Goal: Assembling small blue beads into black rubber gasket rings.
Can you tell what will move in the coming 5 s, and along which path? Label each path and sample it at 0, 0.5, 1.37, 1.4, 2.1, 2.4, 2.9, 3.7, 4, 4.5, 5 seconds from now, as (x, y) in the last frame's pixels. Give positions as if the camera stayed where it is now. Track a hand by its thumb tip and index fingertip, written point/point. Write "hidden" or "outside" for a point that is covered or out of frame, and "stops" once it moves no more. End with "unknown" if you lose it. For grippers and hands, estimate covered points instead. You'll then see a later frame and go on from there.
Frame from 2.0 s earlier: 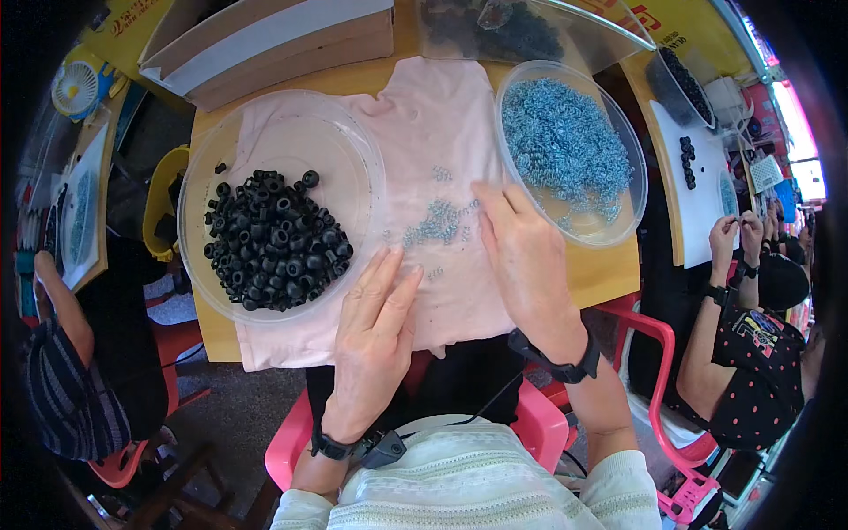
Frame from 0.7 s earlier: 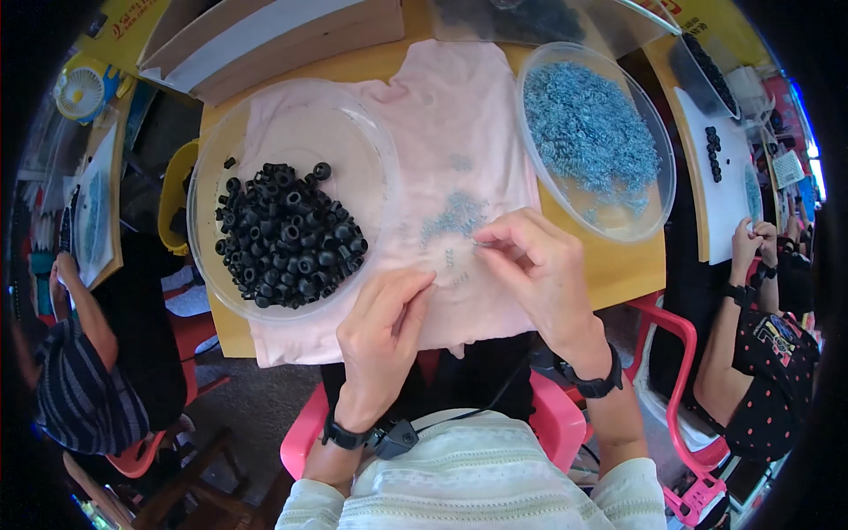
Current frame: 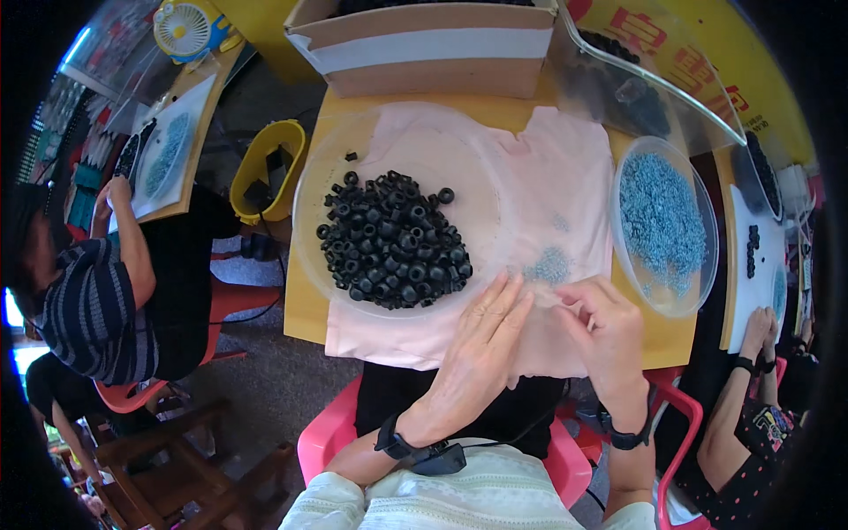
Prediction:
black rounded barrel shell: (447, 195) (448, 194) (469, 432) (472, 438) (483, 392) (496, 386) (502, 415) (479, 406) (467, 395) (466, 384) (442, 404)
small bluish metal spring: hidden hidden hidden hidden (549, 307) (551, 309) (525, 427) (485, 410) (471, 392) (459, 398) (447, 404)
left hand: (509, 334)/(529, 294) (479, 350)/(494, 328) (451, 421)/(487, 402) (453, 430)/(488, 412) (480, 399)/(483, 377) (488, 391)/(493, 371) (491, 419)/(501, 396) (466, 412)/(479, 389) (453, 398)/(470, 380) (460, 393)/(465, 375) (440, 411)/(443, 387)
right hand: (561, 309)/(566, 301) (467, 203)/(461, 189) (483, 434)/(470, 414) (485, 438)/(472, 419) (561, 322)/(565, 313) (559, 318)/(560, 306) (528, 427)/(535, 416) (500, 420)/(490, 416) (506, 397)/(500, 381) (487, 406)/(476, 388) (456, 198)/(451, 189)

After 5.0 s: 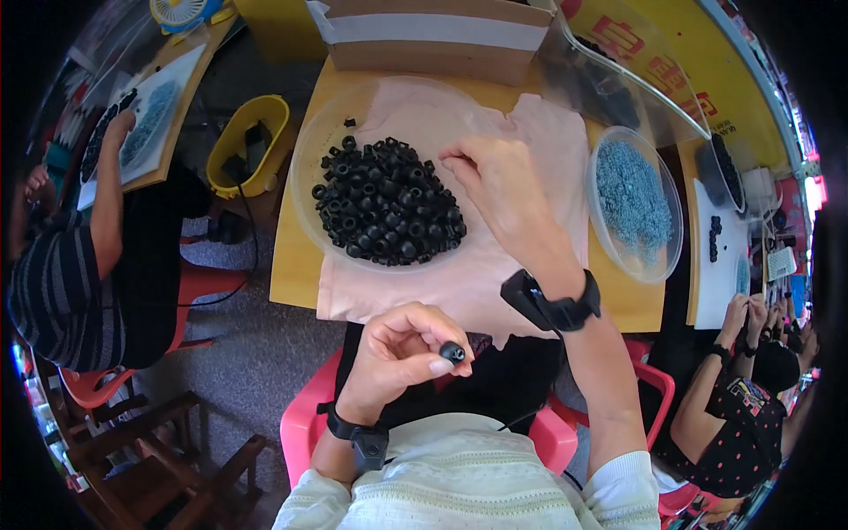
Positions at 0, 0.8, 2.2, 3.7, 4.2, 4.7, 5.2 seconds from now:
black rounded barrel shell: (452, 352) (449, 348) (483, 383) (496, 365) (521, 375) (533, 372) (528, 365)
small black plunger insert: hidden (485, 240) (504, 384) (502, 355) (522, 366) (537, 361) hidden
left hand: (449, 361)/(448, 338) (449, 357)/(443, 335) (475, 396)/(484, 370) (481, 369)/(485, 359) (508, 376)/(514, 370) (518, 360)/(529, 363) (513, 361)/(521, 356)
right hand: (455, 163)/(449, 155) (495, 250)/(485, 224) (519, 386)/(509, 370) (502, 377)/(513, 351) (518, 380)/(531, 357) (530, 378)/(549, 352) (517, 378)/(536, 339)

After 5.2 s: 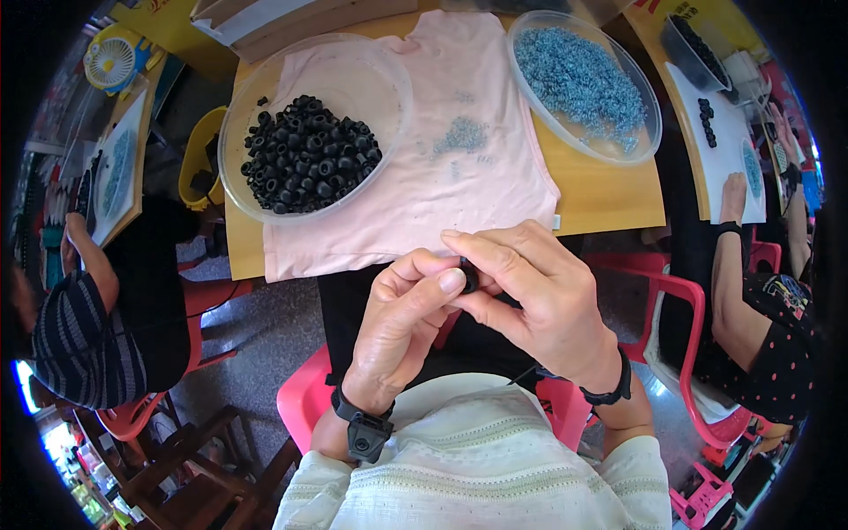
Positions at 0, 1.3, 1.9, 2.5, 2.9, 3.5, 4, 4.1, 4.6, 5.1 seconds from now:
black rounded barrel shell: (468, 278) (440, 266) outside hidden hidden hidden hidden hidden hidden hidden
black rounded barrel shell: hidden hidden hidden hidden (368, 143) (407, 234) (416, 246) (414, 243) (415, 244) (427, 262)
small bluish metal spring: hidden hidden hidden hidden hidden hidden (481, 158) (478, 161) (459, 178) (431, 256)
left hand: (447, 275)/(456, 269) (413, 268)/(467, 264) (398, 238)/(404, 214) (367, 222)/(370, 207) (363, 228)/(369, 215) (381, 254)/(402, 234) (414, 253)/(416, 238) (410, 250)/(414, 233) (413, 254)/(410, 233) (426, 281)/(425, 239)
right hand: (467, 299)/(460, 242) (454, 285)/(451, 206) outside (419, 79)/(410, 64) (380, 151)/(374, 134) (421, 250)/(411, 220) (475, 217)/(476, 194) (482, 187)/(483, 169) (470, 189)/(469, 174) (451, 264)/(449, 245)

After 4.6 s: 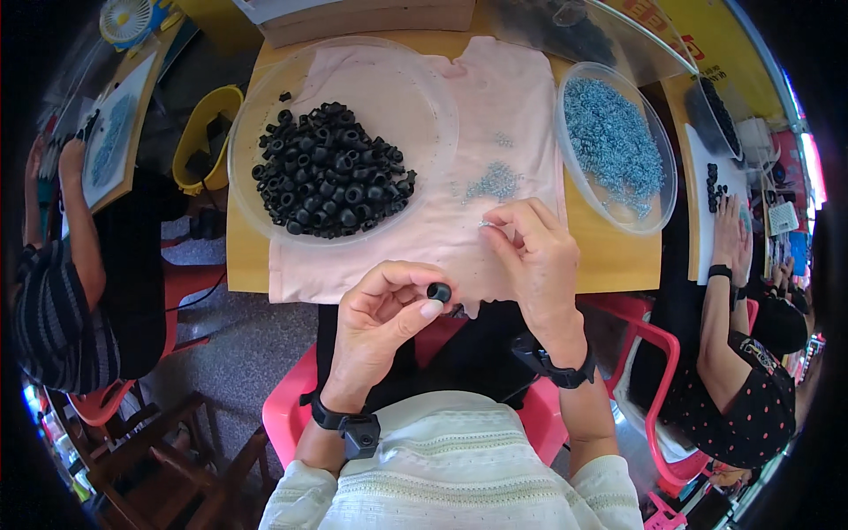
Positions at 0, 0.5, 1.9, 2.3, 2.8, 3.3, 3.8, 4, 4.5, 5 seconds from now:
black rounded barrel shell: (439, 291) (451, 313) (408, 295) (406, 295) (445, 305) (452, 321) stops
small bluish metal spring: (486, 225) (466, 319) (408, 296) (406, 297) (451, 310) (455, 315) (459, 321) hidden hidden hidden
small black plunger insert: hidden hidden hidden (424, 174) (484, 270) (472, 323) (476, 311) (467, 317) (465, 317) (460, 302)
left hand: (437, 303)/(435, 279) (446, 330)/(453, 292) (405, 307)/(411, 274) (403, 307)/(408, 277) (437, 320)/(440, 289) (446, 337)/(440, 311) (442, 332)/(438, 308) (442, 332)/(436, 306) (440, 335)/(434, 312) (434, 322)/(432, 323)
right hand: (492, 235)/(495, 221) (476, 322)/(482, 308) (427, 174)/(419, 168) (434, 190)/(422, 161) (505, 273)/(481, 249) (491, 326)/(478, 311) (492, 316)/(481, 299) (481, 322)/(470, 307) (477, 323)/(475, 306) (470, 313)/(464, 298)

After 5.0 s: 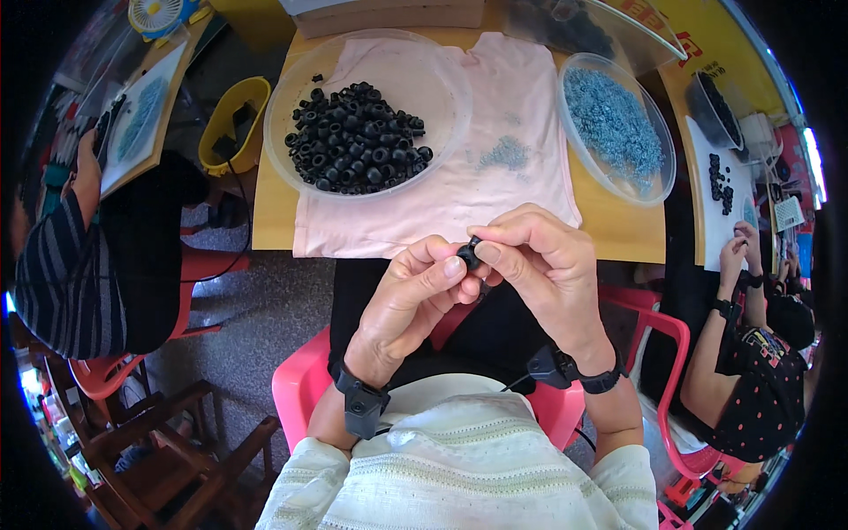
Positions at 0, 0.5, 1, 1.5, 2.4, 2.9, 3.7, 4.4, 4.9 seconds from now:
black rounded barrel shell: (468, 257) (480, 267) (490, 264) (496, 254) (504, 272) (505, 269) (512, 278) (496, 239) (493, 229)
small black plunger insert: (476, 242) (487, 254) (494, 247) (501, 240) (507, 256) (508, 253) (511, 268) (503, 233) (501, 229)
left hand: (452, 264)/(449, 265) (463, 266)/(469, 270) (474, 262)/(483, 265) (468, 244)/(490, 255) (481, 257)/(522, 274) (481, 258)/(520, 264) (495, 267)/(518, 275) (487, 245)/(490, 224) (487, 228)/(494, 213)
right hand: (486, 250)/(480, 237) (489, 279)/(489, 245) (493, 276)/(501, 254) (497, 269)/(510, 237) (502, 286)/(512, 249) (508, 284)/(518, 240) (512, 291)/(523, 267) (500, 254)/(516, 230) (510, 248)/(515, 230)

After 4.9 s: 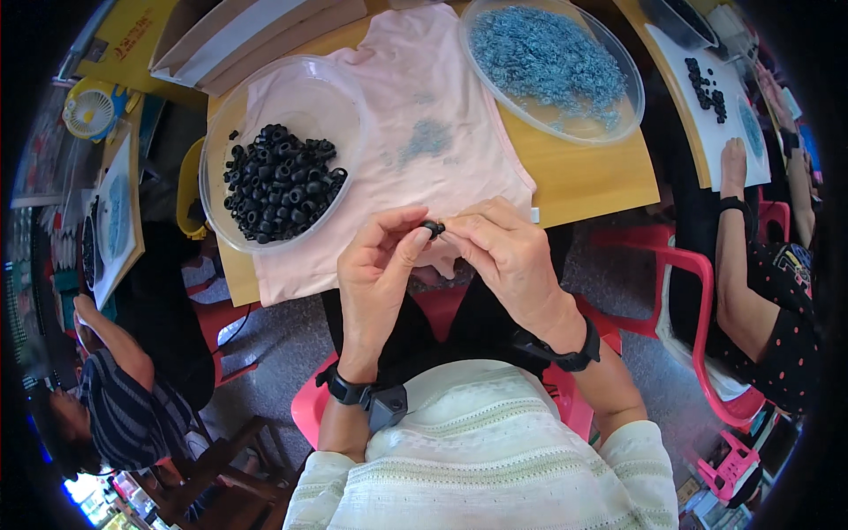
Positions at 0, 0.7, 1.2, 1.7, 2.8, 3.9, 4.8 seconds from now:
black rounded barrel shell: (431, 229) hidden hidden hidden hidden outside hidden
left hand: (421, 231)/(426, 212) (442, 237)/(447, 208) (446, 239)/(394, 177) (453, 239)/(410, 180) (450, 242)/(425, 180) (223, 438)/(210, 443) outside
right hand: (458, 242)/(455, 223) (474, 221)/(475, 213) (429, 168)/(444, 180) (429, 171)/(449, 185) (426, 179)/(448, 193) outside (307, 157)/(312, 149)

